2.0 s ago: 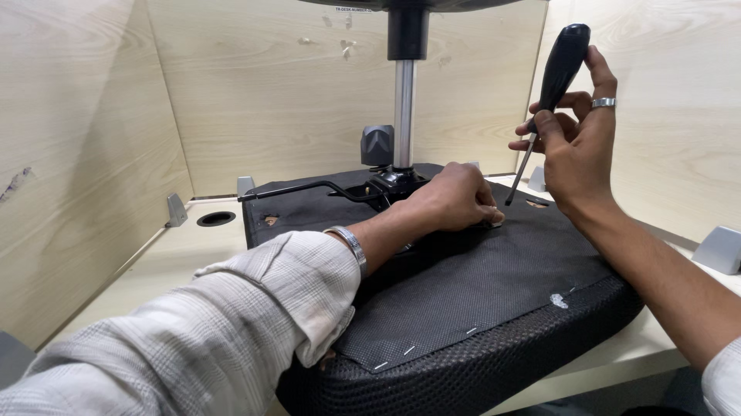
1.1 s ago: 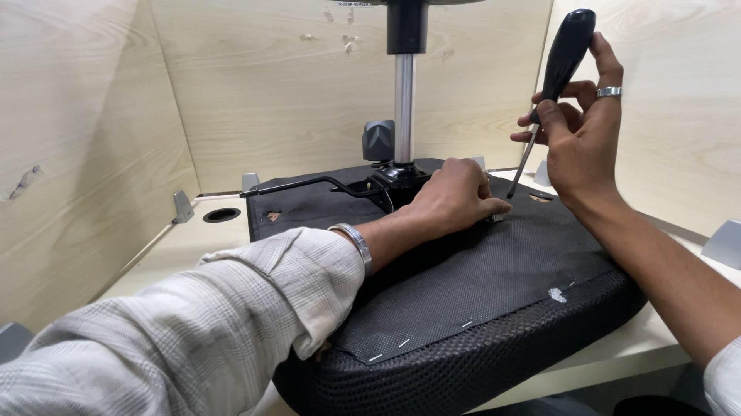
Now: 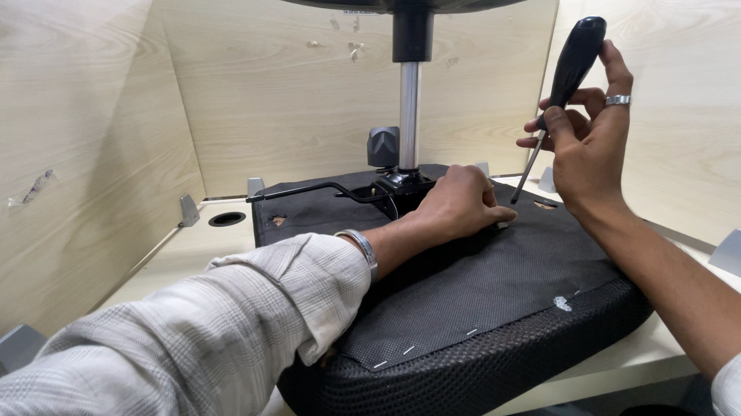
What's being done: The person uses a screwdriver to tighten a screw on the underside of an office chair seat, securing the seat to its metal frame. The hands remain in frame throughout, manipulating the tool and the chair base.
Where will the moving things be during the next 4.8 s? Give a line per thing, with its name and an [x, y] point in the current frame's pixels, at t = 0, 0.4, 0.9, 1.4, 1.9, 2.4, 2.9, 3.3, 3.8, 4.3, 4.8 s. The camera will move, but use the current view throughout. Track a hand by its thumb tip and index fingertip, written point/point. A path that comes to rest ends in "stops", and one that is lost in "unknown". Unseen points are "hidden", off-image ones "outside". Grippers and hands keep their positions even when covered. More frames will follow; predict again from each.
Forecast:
black-handled screwdriver: [555, 107] [555, 109] [559, 104] [585, 97] [580, 88] [513, 75] [549, 51] [441, 118] [395, 138] [380, 145] [374, 153]
small metal screw: [501, 223] [501, 221] [491, 203] [512, 179] [516, 180] hidden hidden hidden hidden hidden hidden
left hand: [510, 219]/[486, 219] [505, 219]/[502, 213] [509, 194]/[483, 200] [515, 187]/[512, 178] [514, 172]/[505, 168] [443, 161]/[435, 158] [485, 136]/[482, 138] [429, 156]/[441, 178] [368, 142]/[415, 194] [366, 206]/[388, 197] [365, 221]/[382, 216]
right hand: [550, 101]/[604, 39] [551, 103]/[603, 41] [553, 102]/[610, 39] [585, 97]/[648, 39] [577, 89]/[620, 25] [507, 75]/[540, 13] [543, 47]/[577, 3] [437, 119]/[460, 72] [387, 142]/[410, 90] [369, 151]/[393, 97] [363, 160]/[386, 104]

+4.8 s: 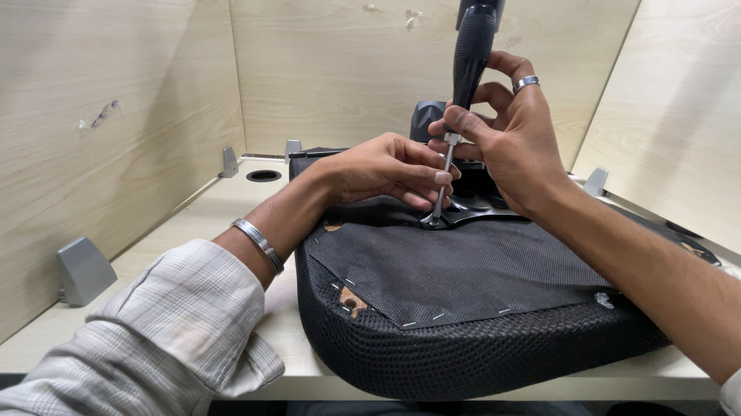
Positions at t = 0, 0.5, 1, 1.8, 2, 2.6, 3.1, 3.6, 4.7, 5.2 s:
black-handled screwdriver: [460, 107] [453, 118] [461, 118] [462, 118] [463, 118] [469, 119] stops
left hand: [439, 173]/[452, 174] [438, 183]/[450, 191] [441, 185]/[451, 197] [441, 190]/[450, 193] [443, 192]/[450, 196] [443, 197]/[448, 202] [444, 195]/[453, 198] [447, 203]/[454, 207] [446, 195]/[453, 205] [446, 201]/[454, 208]
right hand: [452, 109]/[480, 59] [448, 101]/[469, 61] [452, 109]/[470, 61] [452, 112]/[467, 63] [455, 106]/[454, 86] [457, 107]/[473, 57] [455, 110]/[486, 40] [452, 113]/[485, 43] [461, 110]/[486, 52] [470, 113]/[497, 38]

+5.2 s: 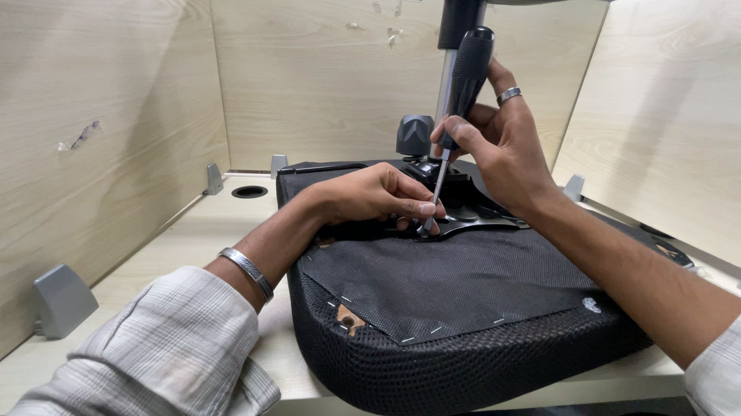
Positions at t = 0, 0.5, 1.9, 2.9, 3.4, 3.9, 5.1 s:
left hand: [432, 210]/[439, 215] [432, 213]/[436, 218] [428, 232]/[433, 223] [428, 230]/[427, 226] [435, 228]/[429, 225] [430, 215]/[434, 216] [437, 210]/[439, 215]
right hand: [452, 125]/[476, 53] [452, 129]/[481, 47] [452, 125]/[515, 39] [455, 117]/[518, 39] [462, 120]/[516, 38] [450, 116]/[519, 33] [457, 97]/[485, 33]

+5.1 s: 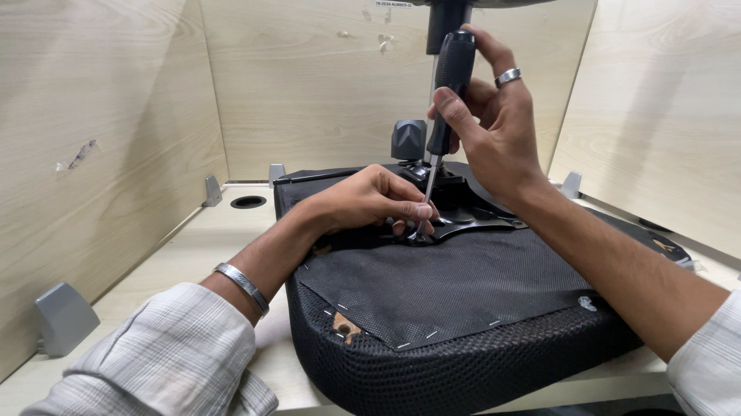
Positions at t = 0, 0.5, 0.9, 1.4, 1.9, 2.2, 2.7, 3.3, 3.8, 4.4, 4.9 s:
left hand: [427, 212]/[430, 217] [423, 217]/[422, 220] [426, 224]/[417, 224] [424, 214]/[433, 206] [424, 216]/[431, 209] [425, 222]/[427, 214] [425, 227]/[425, 221] [424, 228]/[417, 224] [424, 211]/[427, 212] [424, 204]/[432, 207] [423, 213]/[425, 211]
right hand: [441, 100]/[466, 36] [422, 128]/[418, 123] [429, 127]/[436, 117] [426, 124]/[428, 120] [434, 112]/[444, 100] [428, 119]/[439, 104] [443, 105]/[434, 121] [423, 127]/[443, 87] [430, 124]/[425, 103] stops

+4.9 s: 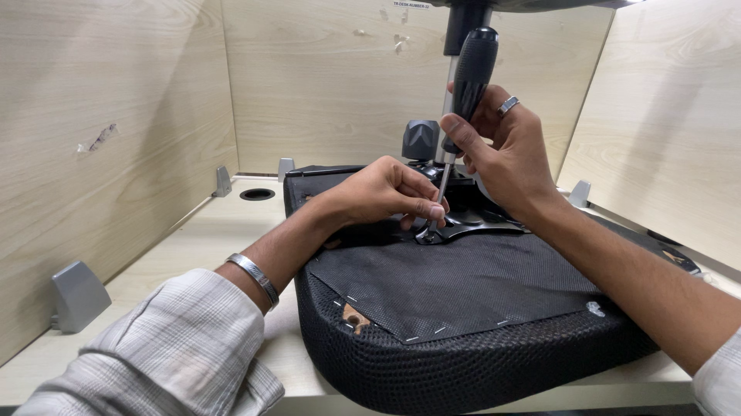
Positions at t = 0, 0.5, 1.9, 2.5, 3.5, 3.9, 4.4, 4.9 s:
left hand: [439, 211]/[440, 210] [440, 218]/[438, 211] [437, 227]/[437, 224] [441, 216]/[442, 216] [439, 218]/[437, 220] [440, 226]/[438, 223] [439, 208]/[446, 217] [439, 214]/[437, 218]
right hand: [446, 124]/[450, 100] [450, 125]/[460, 91] [448, 126]/[480, 63] [450, 126]/[473, 69] [445, 131]/[460, 94] [452, 130]/[496, 46] [454, 127]/[484, 52] [445, 132]/[464, 70]

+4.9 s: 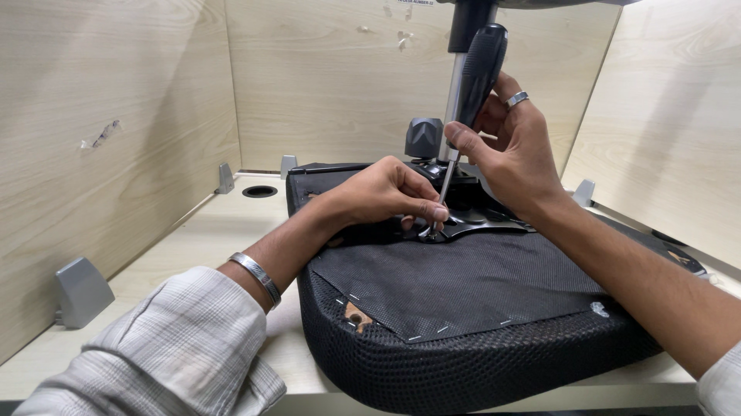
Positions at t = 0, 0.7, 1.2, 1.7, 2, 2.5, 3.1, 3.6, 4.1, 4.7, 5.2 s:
left hand: [442, 213]/[440, 217] [442, 208]/[444, 211] [442, 213]/[439, 209] [443, 205]/[446, 208] [441, 208]/[443, 210] [441, 209]/[450, 202] [439, 216]/[441, 206] [441, 221]/[443, 218] [441, 203]/[451, 209] [442, 205]/[451, 211] [440, 209]/[441, 215]
right hand: [449, 130]/[469, 68] [447, 130]/[475, 55] [441, 130]/[459, 89] [445, 131]/[469, 76] [453, 120]/[467, 92] [454, 117]/[493, 45] [450, 129]/[492, 42] [450, 121]/[480, 70] [454, 115]/[470, 71] [455, 113]/[476, 60] [451, 118]/[471, 62]

